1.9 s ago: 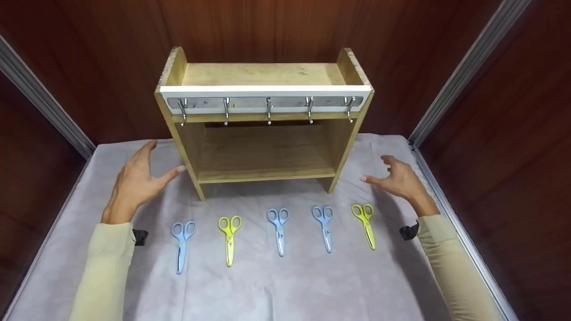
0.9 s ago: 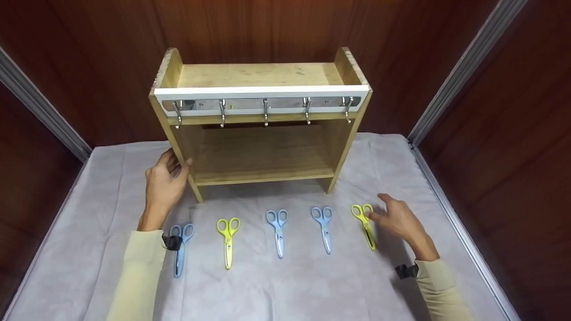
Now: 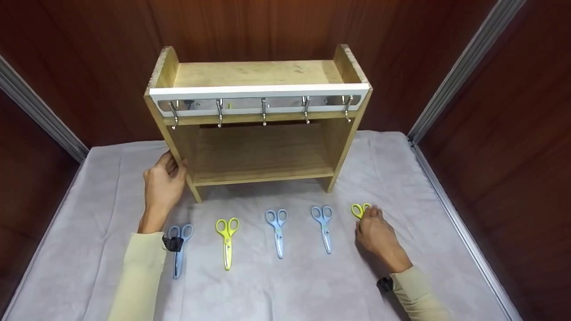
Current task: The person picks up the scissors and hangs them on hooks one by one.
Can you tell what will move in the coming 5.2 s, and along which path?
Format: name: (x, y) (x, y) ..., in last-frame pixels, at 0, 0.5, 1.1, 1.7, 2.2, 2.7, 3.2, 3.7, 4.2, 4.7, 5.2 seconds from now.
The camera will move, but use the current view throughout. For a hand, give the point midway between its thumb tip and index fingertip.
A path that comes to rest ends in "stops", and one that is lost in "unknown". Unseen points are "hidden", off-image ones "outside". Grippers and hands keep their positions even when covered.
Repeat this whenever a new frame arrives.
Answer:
yellow scissors: (364, 220) (365, 219) (370, 218) (372, 211) (363, 201) (348, 190) (342, 170) (345, 151) (339, 142) (338, 138) (338, 136)
right hand: (369, 211) (372, 211) (374, 217) (373, 208) (360, 197) (345, 185) (340, 164) (342, 145) (336, 136) (334, 130) (334, 129)

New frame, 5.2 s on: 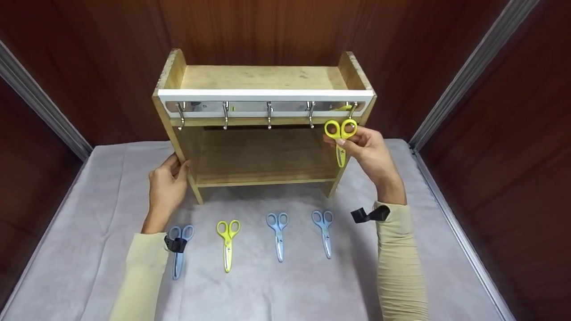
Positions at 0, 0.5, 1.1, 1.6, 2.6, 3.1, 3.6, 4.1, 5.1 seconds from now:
light blue scissors: (325, 230) (325, 230) (325, 230) (325, 230) (325, 230) (324, 229) (325, 228) (329, 223) (320, 202)
right hand: (338, 134) (339, 138) (345, 161) (336, 202) (331, 224) (333, 217) (333, 216) (333, 222) (317, 198)

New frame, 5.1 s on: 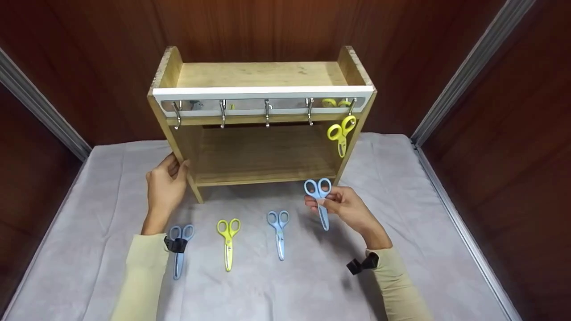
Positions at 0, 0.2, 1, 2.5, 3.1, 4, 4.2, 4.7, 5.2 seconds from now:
light blue scissors: (320, 201) (319, 197) (312, 171) (301, 144) (306, 144) (304, 138) stops
right hand: (318, 196) (317, 191) (309, 165) (298, 136) (301, 149) (299, 197) (293, 208) (281, 220) (279, 221)

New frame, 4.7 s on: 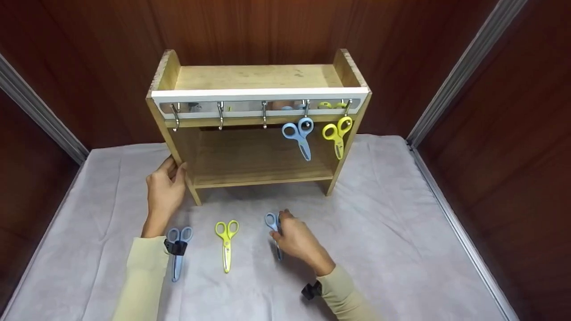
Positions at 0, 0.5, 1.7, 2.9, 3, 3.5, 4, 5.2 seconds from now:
light blue scissors: (276, 233) (276, 233) (278, 229) (269, 207) (267, 204) (265, 184) (261, 165) (261, 145)
right hand: (279, 221) (276, 222) (284, 216) (270, 200) (268, 198) (264, 177) (259, 158) (259, 139)

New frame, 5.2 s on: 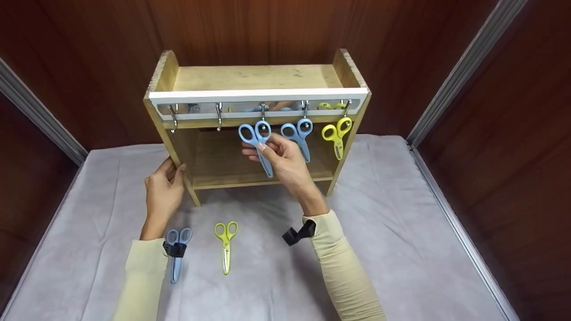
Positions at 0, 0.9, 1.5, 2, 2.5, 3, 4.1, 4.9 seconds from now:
left hand: (187, 158) (187, 157) (187, 169) (197, 191) (213, 205) (226, 219) (225, 225) (234, 230)
right hand: (258, 140) (270, 153) (292, 169) (322, 170) (345, 164) (348, 157) (345, 150) (345, 151)

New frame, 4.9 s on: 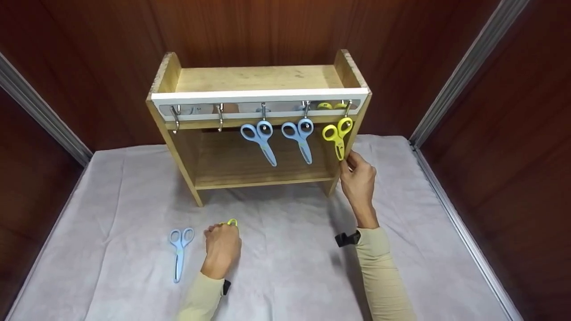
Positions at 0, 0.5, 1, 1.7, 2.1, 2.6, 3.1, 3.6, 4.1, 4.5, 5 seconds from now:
yellow scissors: (228, 238) (220, 232) (231, 227) (229, 203) (224, 187) (216, 163) (213, 151) (216, 149) (222, 146) stops
left hand: (236, 230) (231, 231) (245, 220) (249, 193) (244, 178) (234, 152) (230, 138) (231, 135) (234, 144) (227, 157) (220, 178)

